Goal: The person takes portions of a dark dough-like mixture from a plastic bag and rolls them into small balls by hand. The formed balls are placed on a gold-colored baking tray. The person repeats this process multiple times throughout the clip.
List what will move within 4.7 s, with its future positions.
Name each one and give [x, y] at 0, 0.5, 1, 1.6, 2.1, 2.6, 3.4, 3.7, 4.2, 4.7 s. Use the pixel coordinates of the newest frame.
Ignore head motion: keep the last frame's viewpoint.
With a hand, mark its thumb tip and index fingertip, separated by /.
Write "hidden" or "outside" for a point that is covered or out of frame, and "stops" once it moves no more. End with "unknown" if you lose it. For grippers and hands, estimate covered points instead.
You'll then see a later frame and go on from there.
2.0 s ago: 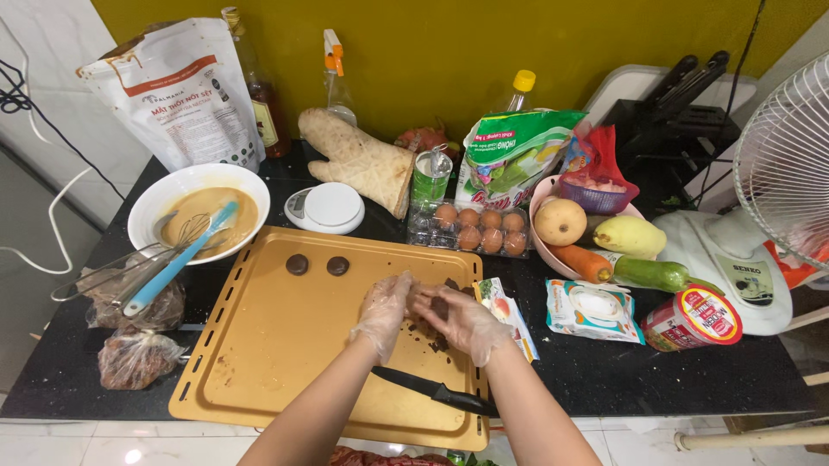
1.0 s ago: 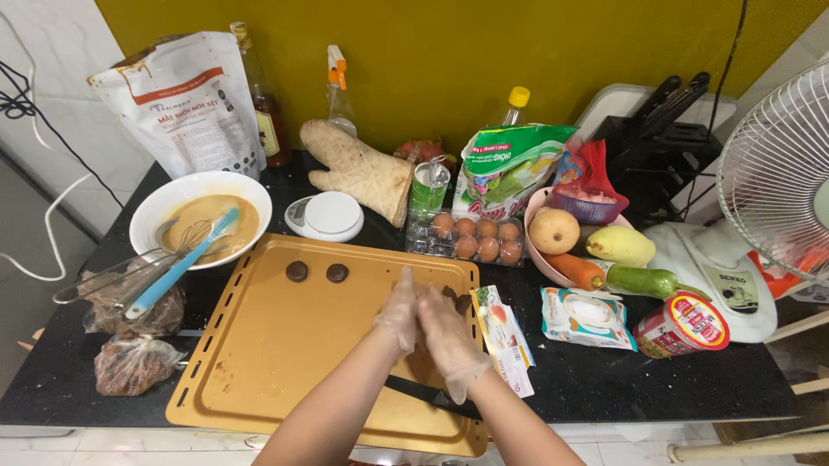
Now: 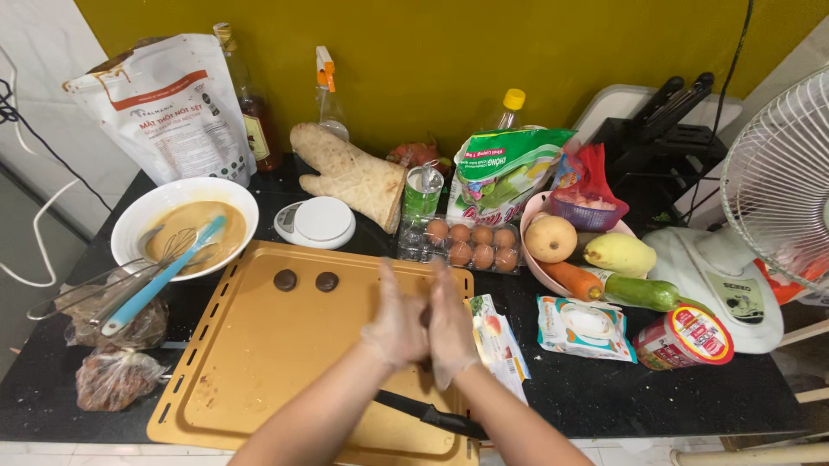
dark dough portion: [426, 316] hidden hidden hidden [435, 300] hidden hidden [431, 322] [433, 324] [423, 319]
left hand: [381, 263]/[445, 286] [393, 259]/[454, 282] [392, 250]/[458, 273] [393, 248]/[461, 285] [393, 254]/[463, 284] [394, 248]/[452, 273] [395, 254]/[461, 268] [400, 262]/[462, 288] [404, 264]/[468, 295] [387, 264]/[455, 279]
right hand: [432, 287]/[429, 259] [419, 307]/[420, 285] [408, 299]/[404, 269] [418, 288]/[428, 259] [465, 254]/[432, 250] [438, 275]/[434, 241] [412, 267]/[421, 295] [428, 255]/[412, 293] [421, 264]/[417, 296] [451, 268]/[447, 256]

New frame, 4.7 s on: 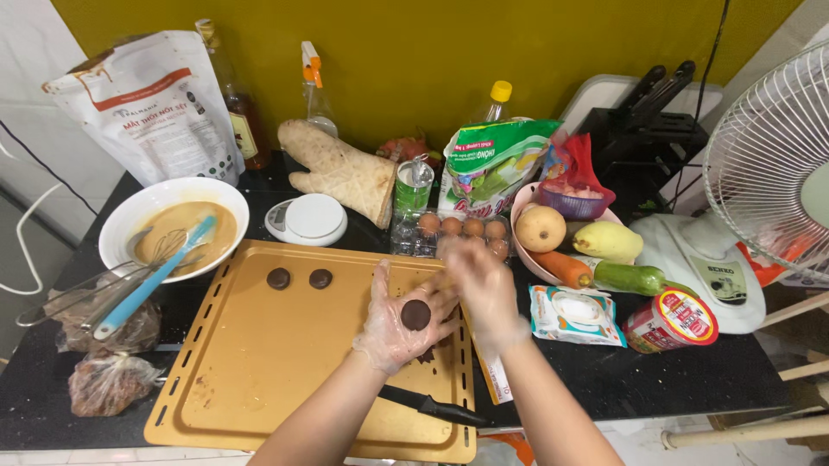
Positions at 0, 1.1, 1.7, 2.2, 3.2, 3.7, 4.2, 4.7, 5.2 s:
dark dough portion: [416, 315] [425, 313] [418, 317] [410, 307] [393, 304] [384, 303] [381, 304] [388, 306] [377, 319]
left hand: [378, 261]/[447, 275] [426, 289]/[445, 285] [403, 268]/[441, 278] [394, 266]/[433, 278] [373, 271]/[429, 279] [334, 267]/[396, 254] [336, 266]/[399, 253] [351, 271]/[403, 281] [351, 272]/[407, 293]
right hand: [443, 263]/[438, 252] [433, 323]/[429, 296] [449, 299]/[448, 268] [406, 316]/[415, 279] [371, 279]/[392, 302] [366, 333]/[392, 258] [376, 327]/[388, 273] [376, 328]/[386, 268] [371, 352]/[363, 294]

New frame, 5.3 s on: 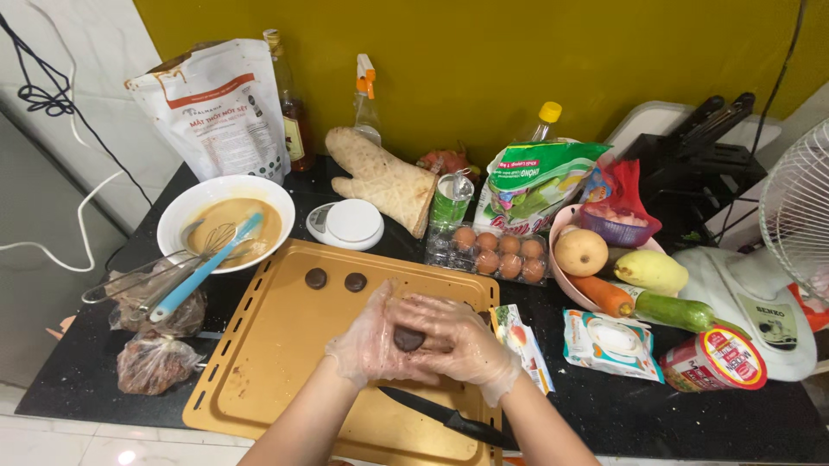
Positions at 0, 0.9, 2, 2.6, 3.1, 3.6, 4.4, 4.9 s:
dark dough portion: [408, 337] [411, 310] [387, 289] [394, 294] stops
left hand: [387, 282]/[438, 305] [368, 270]/[429, 277] [257, 263]/[317, 261] [354, 294]/[375, 304] [456, 323]/[455, 315] [459, 363]/[462, 302] [453, 340]/[462, 324] [447, 339]/[453, 330]
right hand: [411, 368]/[394, 316] [405, 331]/[417, 277] [369, 296]/[379, 270] [432, 307]/[446, 282] [453, 355]/[457, 329] [461, 361]/[468, 323] [464, 348]/[469, 329] [454, 349]/[460, 336]

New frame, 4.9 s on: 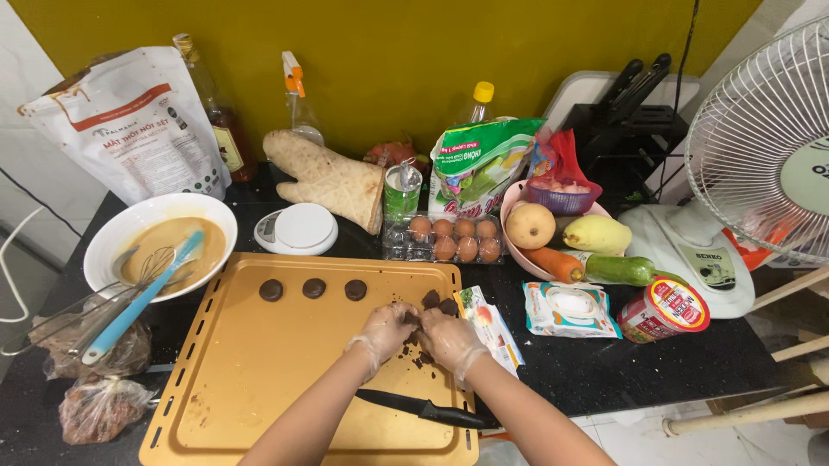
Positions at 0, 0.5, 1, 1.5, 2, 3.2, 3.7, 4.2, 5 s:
dark dough portion: [416, 322] [412, 321] [413, 322] [407, 328] [420, 319] [425, 330] [437, 339] [433, 341] [427, 345]
left hand: [412, 325]/[417, 316] [408, 324]/[411, 311] [400, 318]/[404, 310] [403, 309]/[412, 308] [406, 302]/[425, 310] [402, 285]/[415, 312] [393, 285]/[411, 316] [374, 294]/[382, 317] [375, 303]/[386, 321]
right hand: [420, 335]/[425, 321] [424, 342]/[435, 316] [432, 324]/[428, 307] [411, 320]/[413, 293] [432, 303]/[411, 307] [425, 302]/[406, 316] [429, 317]/[426, 321] [394, 362]/[408, 349] [413, 327]/[406, 326]

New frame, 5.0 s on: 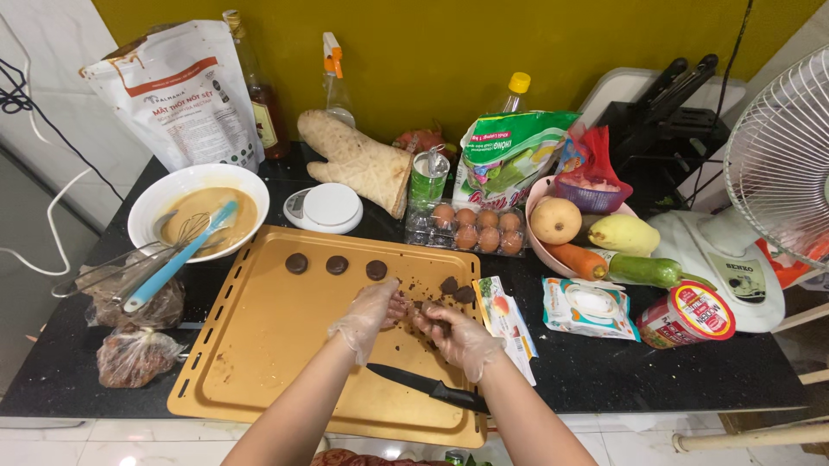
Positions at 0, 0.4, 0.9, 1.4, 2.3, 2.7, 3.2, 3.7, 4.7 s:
dark dough portion: [440, 325] [440, 309] [438, 317] [444, 304] hidden hidden [444, 313] [437, 306] hidden
left hand: [393, 280]/[402, 299] [399, 281]/[407, 300] [396, 281]/[406, 299] [398, 285]/[404, 303] [384, 274]/[394, 292] [381, 275]/[390, 293] [383, 277]/[392, 294] [387, 282]/[395, 298] [406, 291]/[413, 310]
right hand: [428, 306]/[422, 305] [444, 289]/[448, 316] [442, 286]/[426, 299] [446, 286]/[453, 316] [427, 300]/[430, 302] [422, 332]/[423, 325] [435, 286]/[434, 295] [438, 291]/[447, 309] [439, 285]/[435, 283]

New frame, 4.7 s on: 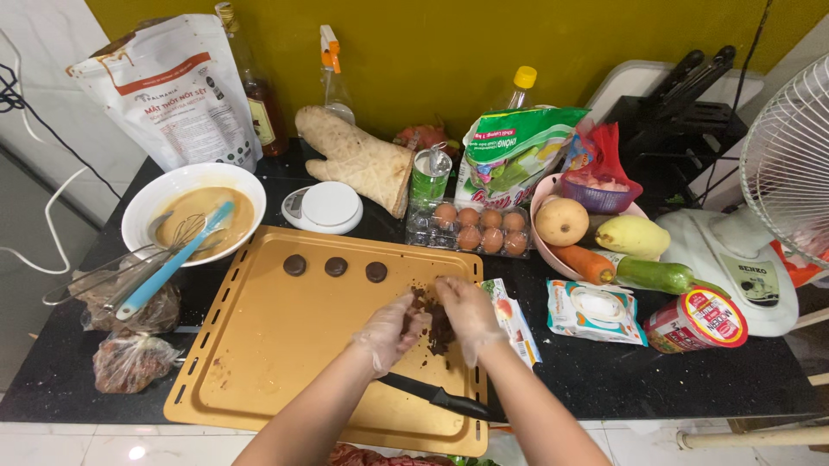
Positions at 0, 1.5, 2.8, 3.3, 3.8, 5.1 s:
dark dough portion: hidden hidden hidden [435, 323] [463, 322] [490, 314]
left hand: [407, 296]/[414, 315] [416, 287]/[417, 310] [387, 277]/[439, 309] [359, 282]/[390, 300] [416, 300]/[404, 282] [435, 283]/[443, 280]
right hand: [441, 290]/[437, 288] [443, 314]/[440, 306] [432, 292]/[420, 306] [437, 303]/[424, 296] [460, 294]/[451, 307] [497, 294]/[478, 287]

